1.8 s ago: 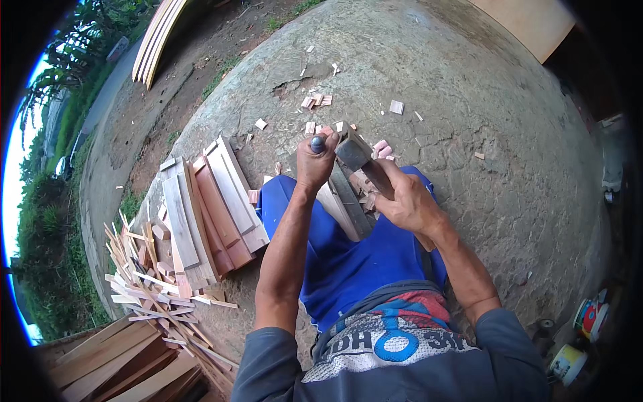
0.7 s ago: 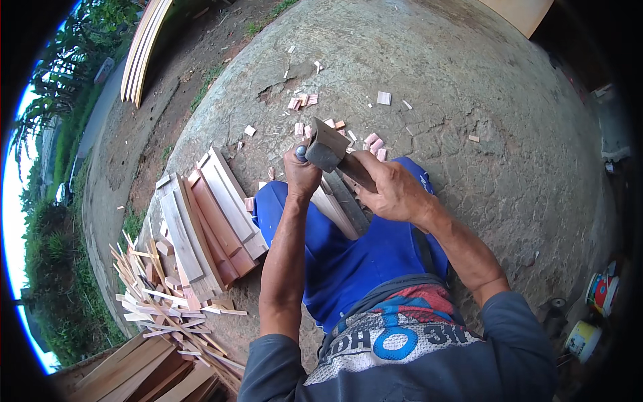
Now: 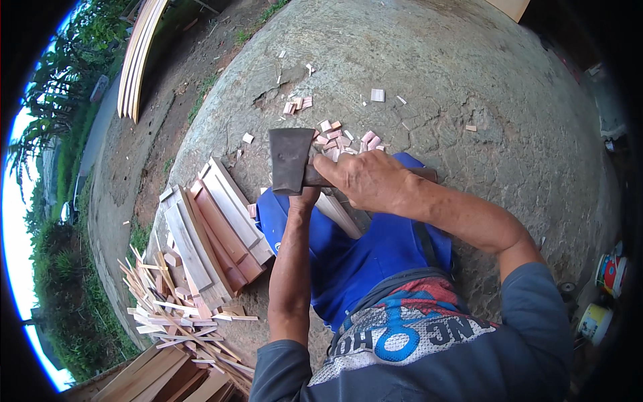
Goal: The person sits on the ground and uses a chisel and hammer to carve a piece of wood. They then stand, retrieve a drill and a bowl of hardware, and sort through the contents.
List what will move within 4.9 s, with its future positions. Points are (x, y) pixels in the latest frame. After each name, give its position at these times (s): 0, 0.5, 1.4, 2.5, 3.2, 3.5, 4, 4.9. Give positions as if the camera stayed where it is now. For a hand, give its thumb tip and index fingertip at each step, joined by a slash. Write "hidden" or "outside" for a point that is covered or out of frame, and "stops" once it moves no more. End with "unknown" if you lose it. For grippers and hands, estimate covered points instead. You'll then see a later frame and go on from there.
hatchet with wooden handle: (313, 171) (344, 150) (323, 147) (290, 158) (351, 158) (337, 157) (309, 184) (368, 154)
chisel with blue handle: (299, 157) (299, 155) hidden hidden (297, 161) (301, 177) (302, 169) (304, 147)
left hand: (324, 160)/(316, 155) (315, 141)/(318, 141) (320, 145)/(319, 138) (317, 158)/(312, 154) (309, 152)/(309, 163) (317, 161)/(316, 161) (326, 177)/(318, 170) (305, 122)/(321, 146)
right hand: (342, 184)/(321, 156) (358, 171)/(347, 139) (348, 168)/(341, 139) (329, 172)/(314, 151) (358, 176)/(353, 151) (352, 181)/(342, 148) (344, 193)/(328, 175) (362, 176)/(354, 151)

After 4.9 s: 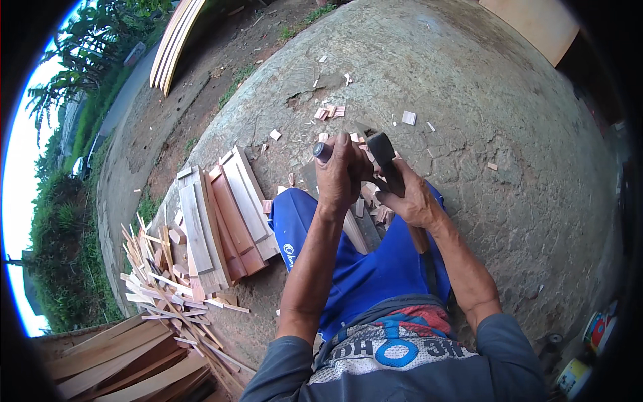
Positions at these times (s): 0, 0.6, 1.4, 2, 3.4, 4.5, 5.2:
hatchet with wooden handle: (392, 175) (388, 189) (349, 171) (396, 172) (406, 180) (370, 183) (400, 207)
chisel with blue handle: (334, 158) (318, 192) (311, 187) (375, 153) (397, 165) (346, 184) (288, 193)
pale wooden board with raised panel: (352, 227) (352, 227) (352, 227) (334, 217) (333, 229) (344, 221) (344, 221)
left hand: (339, 134)/(349, 159) (328, 176)/(323, 192) (326, 169)/(326, 173) (361, 188)/(345, 189) (349, 223)/(320, 212) (332, 186)/(322, 172) (291, 172)/(298, 185)
right hand: (383, 195)/(379, 170) (382, 203)/(383, 178) (363, 194)/(362, 169) (382, 175)/(381, 169) (399, 179)/(394, 178) (364, 198)/(359, 177) (390, 226)/(390, 209)

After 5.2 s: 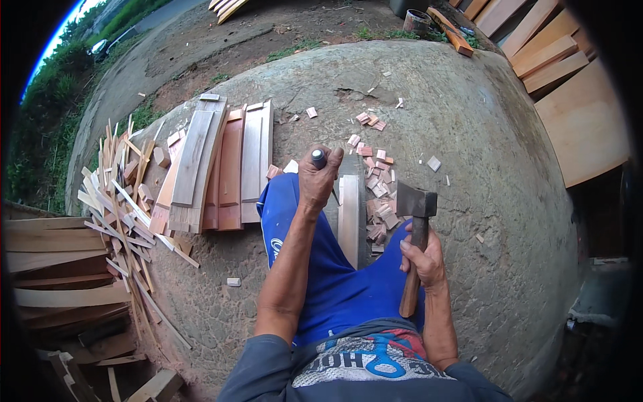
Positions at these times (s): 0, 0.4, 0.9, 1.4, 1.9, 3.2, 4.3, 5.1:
hatchet with wooden handle: (419, 231) (413, 233) (419, 155) (407, 153) (404, 183) (420, 246) (410, 232) (424, 232)
chisel with blue handle: (323, 169) (337, 165) (339, 170) (348, 171) (316, 161) (405, 227) (390, 213) (344, 232)
left hand: (339, 151)/(335, 166) (355, 156)/(347, 171) (357, 160)/(347, 175) (367, 164)/(359, 173) (329, 143)/(326, 160) (353, 216)/(340, 209) (368, 213)/(351, 197) (350, 235)/(354, 229)
right hand: (404, 243)/(407, 229) (399, 247)/(402, 232) (404, 189)/(424, 138) (399, 179)/(405, 144) (398, 202)/(402, 175) (414, 251)/(420, 244) (405, 241)/(411, 227) (408, 243)/(414, 222)

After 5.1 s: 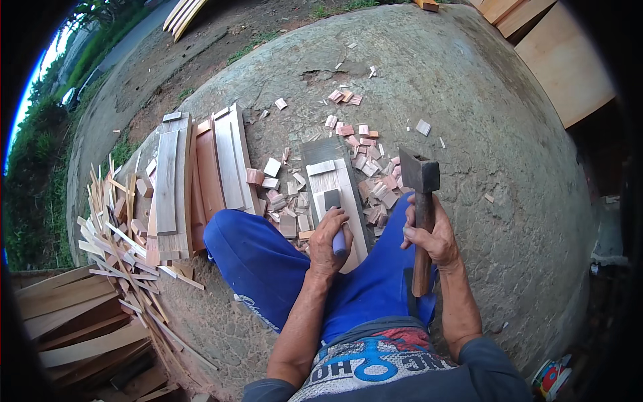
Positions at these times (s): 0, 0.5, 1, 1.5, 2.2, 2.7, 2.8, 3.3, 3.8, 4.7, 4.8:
hatchet with wooden handle: (424, 209) (374, 251) (361, 279) (365, 274) (372, 244) (369, 278) (369, 277) (373, 248) (415, 227) (403, 217) (407, 188)
chisel with blue handle: (337, 225) (333, 214) (334, 219) (339, 218) (339, 205) (345, 217) (346, 215) (345, 203) (299, 133) (318, 147) (317, 147)
left hand: (344, 227)/(346, 219) (348, 224)/(347, 214) (344, 220)/(343, 211) (351, 218)/(349, 214) (355, 218)/(353, 212) (357, 215)/(354, 213) (357, 212)/(354, 210) (358, 213)/(359, 205) (308, 121)/(299, 112) (335, 131)/(325, 149) (335, 130)/(327, 149)
right hand: (407, 226)/(410, 199) (388, 260)/(379, 246) (373, 273)/(374, 271) (385, 275)/(382, 272) (386, 250)/(385, 248) (388, 278)/(383, 275) (389, 277)/(384, 274) (391, 249)/(392, 246) (407, 246)/(414, 228) (396, 238)/(401, 209) (400, 211)/(405, 173)

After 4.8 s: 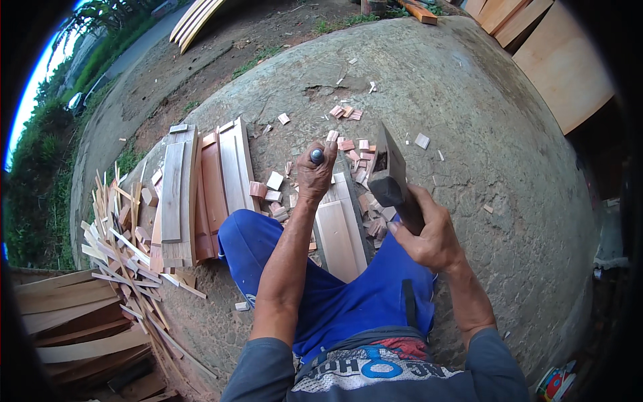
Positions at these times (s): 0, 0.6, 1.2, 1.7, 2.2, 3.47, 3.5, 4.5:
hatchet with wooden handle: (402, 199) (375, 172) (482, 110) (392, 189) (397, 189) (414, 195) (416, 198) (418, 220)
chisel with blue handle: (318, 161) (300, 170) (326, 159) (301, 170) (327, 159) (393, 184) (396, 190) (400, 215)
left hand: (335, 145)/(327, 163) (305, 146)/(307, 166) (341, 147)/(337, 160) (305, 146)/(308, 163) (342, 142)/(337, 160) (350, 153)/(339, 148) (351, 154)/(328, 147) (338, 222)/(302, 210)
right hand: (395, 221)/(400, 184) (376, 196)/(379, 164) (413, 135)/(427, 105) (394, 211)/(395, 184) (398, 211)/(401, 184) (407, 207)/(413, 186) (413, 211)/(419, 191) (422, 233)/(426, 221)

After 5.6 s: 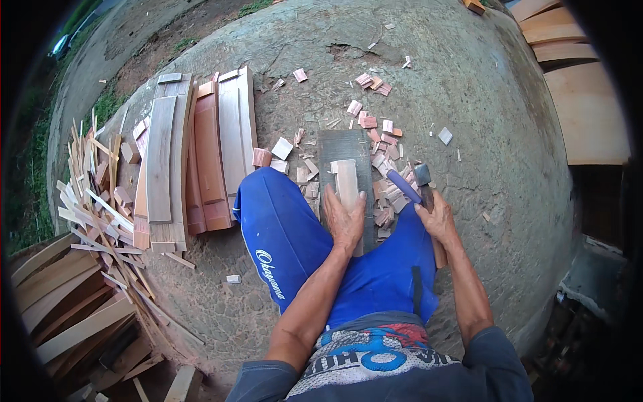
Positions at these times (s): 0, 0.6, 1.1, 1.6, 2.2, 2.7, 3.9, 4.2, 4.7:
hatchet with wooden handle: (427, 199) (415, 213) (427, 253) (423, 253) (421, 252) (417, 243) (398, 188) (395, 192) (376, 181)
chisel with blue handle: (407, 189) (306, 168) (304, 157) (315, 161) (318, 159) (320, 163) (308, 156) (314, 155) (319, 156)
pale wooden board with raised panel: (348, 203) (340, 236) stops
left hand: (359, 192)/(329, 180) (338, 158)/(303, 138) (325, 138)/(327, 146) (338, 141)/(335, 164) (339, 140)/(337, 165) (339, 143)/(335, 167) (327, 140)/(325, 163) (333, 138)/(332, 158) (338, 143)/(338, 156)
right hand: (418, 207)/(426, 196) (393, 229)/(397, 199) (412, 267)/(416, 250) (407, 265)/(411, 250) (405, 265)/(409, 249) (402, 268)/(407, 240) (398, 216)/(397, 172) (396, 215)/(396, 177) (389, 208)/(387, 177)

